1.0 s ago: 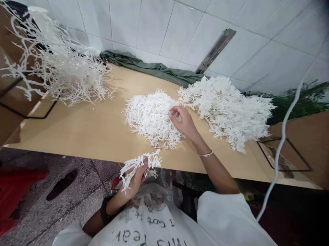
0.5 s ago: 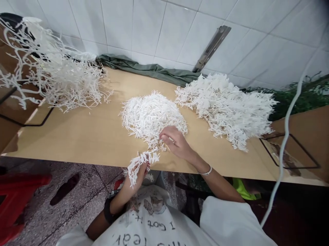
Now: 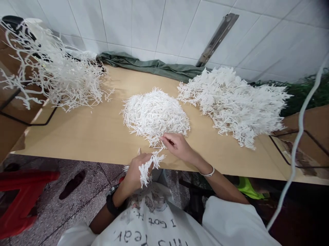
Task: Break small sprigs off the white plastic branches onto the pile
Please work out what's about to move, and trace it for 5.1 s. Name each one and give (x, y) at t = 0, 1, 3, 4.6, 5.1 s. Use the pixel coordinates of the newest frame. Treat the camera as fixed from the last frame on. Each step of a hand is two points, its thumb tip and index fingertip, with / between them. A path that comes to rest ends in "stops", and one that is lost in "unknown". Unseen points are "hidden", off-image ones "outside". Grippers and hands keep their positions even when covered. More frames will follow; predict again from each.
white plastic branch with sprigs: (148, 166) (137, 167) (132, 163) (125, 171) (136, 155)
left hand: (154, 160)/(155, 166) (144, 162)/(140, 178) (135, 155)/(142, 165) (133, 163)/(125, 188) (141, 148)/(138, 167)
right hand: (159, 140)/(169, 147) (142, 154)/(139, 148) (138, 174)/(146, 163) (229, 97)/(241, 113) (168, 109)/(170, 104)

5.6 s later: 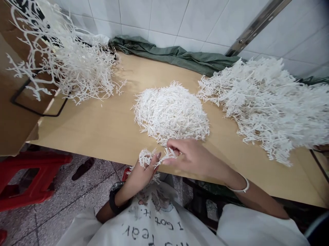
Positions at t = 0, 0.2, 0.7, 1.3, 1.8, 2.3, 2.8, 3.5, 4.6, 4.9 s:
white plastic branch with sprigs: (153, 159) (154, 163) (160, 178) (158, 181) (154, 170) (138, 184) (153, 164) (154, 173) (166, 177) (172, 183)
right hand: (165, 154)/(177, 156) (168, 160)/(184, 167) (179, 163)/(203, 173) (180, 167)/(204, 170) (182, 160)/(197, 175) (251, 139)/(253, 156) (185, 133)/(188, 129) (163, 171)/(168, 181) (211, 186)/(187, 175) (180, 190)/(167, 181)

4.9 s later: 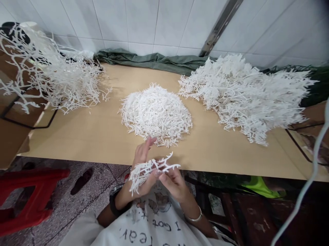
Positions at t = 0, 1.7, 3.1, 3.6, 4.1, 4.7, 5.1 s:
white plastic branch with sprigs: (152, 170) hidden (205, 182) (211, 193) (248, 187) (228, 172) (232, 165)
left hand: (159, 169)/(150, 136) (148, 129)/(139, 143) (191, 173)/(173, 177) (184, 185)/(161, 196) (166, 129)/(150, 140) (209, 171)/(195, 165) (176, 163)/(175, 168)

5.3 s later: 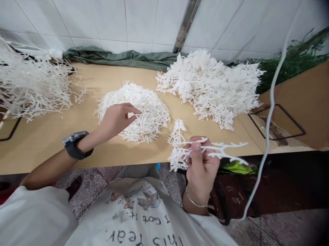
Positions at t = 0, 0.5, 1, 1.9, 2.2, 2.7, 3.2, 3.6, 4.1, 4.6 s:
white plastic branch with sprigs: (194, 148) (179, 143) (179, 145) (184, 156) (181, 162) (174, 168) (178, 174) (191, 166) (189, 155) (187, 156)
left hand: (137, 116)/(141, 114) (168, 148)/(163, 160) (174, 152)/(172, 162) (191, 175)/(170, 183) (187, 183)/(149, 193) (176, 194)/(135, 200) (147, 179)/(133, 197) (152, 127)/(144, 144) (172, 128)/(159, 118) (175, 150)/(166, 162)
right hand: (193, 142)/(188, 147) (173, 140)/(168, 147) (178, 140)/(172, 142) (173, 157)/(172, 159) (174, 163)/(174, 171) (171, 165)/(184, 184) (190, 155)/(189, 182) (199, 155)/(189, 172) (188, 144)/(180, 159) (195, 145)/(185, 166)

